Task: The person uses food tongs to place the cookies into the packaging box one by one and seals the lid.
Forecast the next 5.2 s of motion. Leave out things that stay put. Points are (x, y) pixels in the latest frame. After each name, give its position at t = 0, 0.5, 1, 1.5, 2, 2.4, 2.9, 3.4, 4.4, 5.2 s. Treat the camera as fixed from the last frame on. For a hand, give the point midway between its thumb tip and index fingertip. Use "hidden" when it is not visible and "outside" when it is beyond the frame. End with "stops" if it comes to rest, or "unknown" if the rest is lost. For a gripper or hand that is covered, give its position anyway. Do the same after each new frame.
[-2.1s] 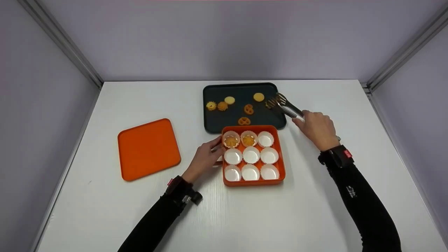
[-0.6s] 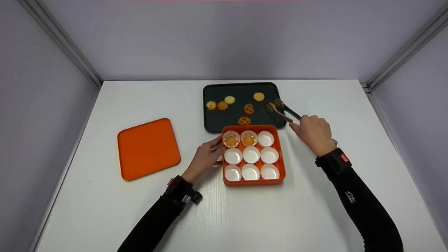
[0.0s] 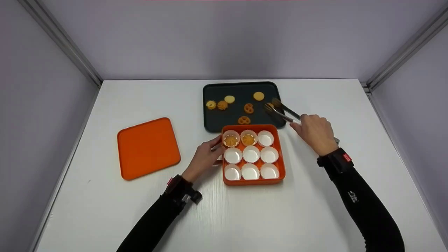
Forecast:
metal food tongs: (299, 121) (299, 122) (306, 121) (307, 121) (305, 121) (305, 121) (306, 121) (305, 119) (298, 104) (292, 105)
right hand: (297, 127) (298, 127) (304, 127) (303, 125) (301, 126) (302, 125) (303, 126) (302, 125) (294, 109) (289, 108)

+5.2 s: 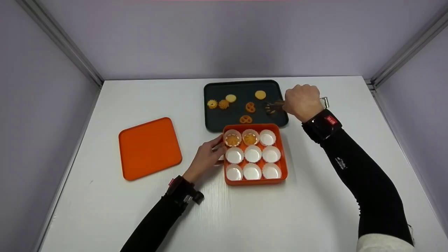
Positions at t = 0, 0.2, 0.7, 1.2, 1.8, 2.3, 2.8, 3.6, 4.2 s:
metal food tongs: (295, 104) (296, 105) (302, 105) (313, 110) (322, 122) (320, 133) (316, 140) (310, 142) (304, 139)
golden-brown round cookie: (270, 108) (270, 108) (272, 105) (275, 103) (274, 110) (269, 123) (266, 135) stops
right hand: (292, 107) (292, 106) (300, 109) (312, 118) (319, 127) (315, 138) (310, 146) (305, 143) (300, 143)

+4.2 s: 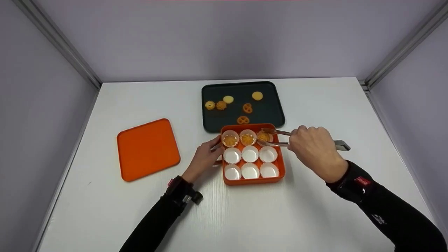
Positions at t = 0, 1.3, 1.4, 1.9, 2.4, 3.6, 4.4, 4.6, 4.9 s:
metal food tongs: (300, 140) (300, 136) (300, 134) (298, 119) (294, 111) (284, 112) stops
right hand: (296, 143) (297, 140) (296, 138) (296, 121) (294, 114) (285, 113) stops

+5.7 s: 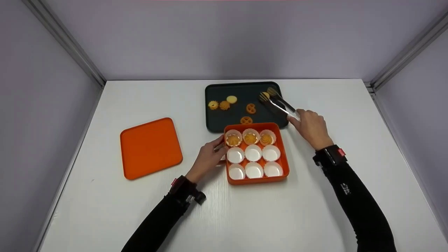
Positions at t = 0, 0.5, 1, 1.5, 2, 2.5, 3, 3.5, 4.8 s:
metal food tongs: (292, 113) (293, 115) (295, 120) (294, 129) (293, 142) (287, 152) (284, 156) (282, 156) (289, 137)
flat yellow round cookie: (265, 96) (263, 98) (262, 100) (259, 109) (250, 126) (240, 144) (236, 151) (236, 152) (235, 156)
right hand: (293, 115) (293, 118) (295, 123) (297, 133) (294, 145) (287, 156) (281, 160) (280, 160) (290, 141)

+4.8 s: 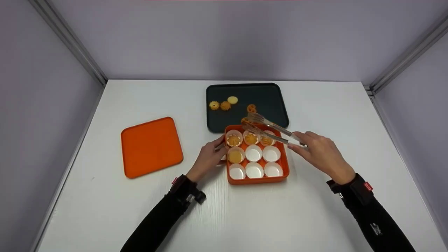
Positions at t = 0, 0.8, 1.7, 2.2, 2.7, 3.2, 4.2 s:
metal food tongs: (290, 139) (291, 121) (290, 120) (287, 119) (287, 120) (289, 122) (297, 126)
pretzel-shaped cookie: (252, 109) (252, 109) (257, 104) (258, 104) (256, 105) (259, 105) (263, 109)
right hand: (291, 142) (289, 124) (289, 123) (285, 121) (284, 123) (287, 124) (295, 129)

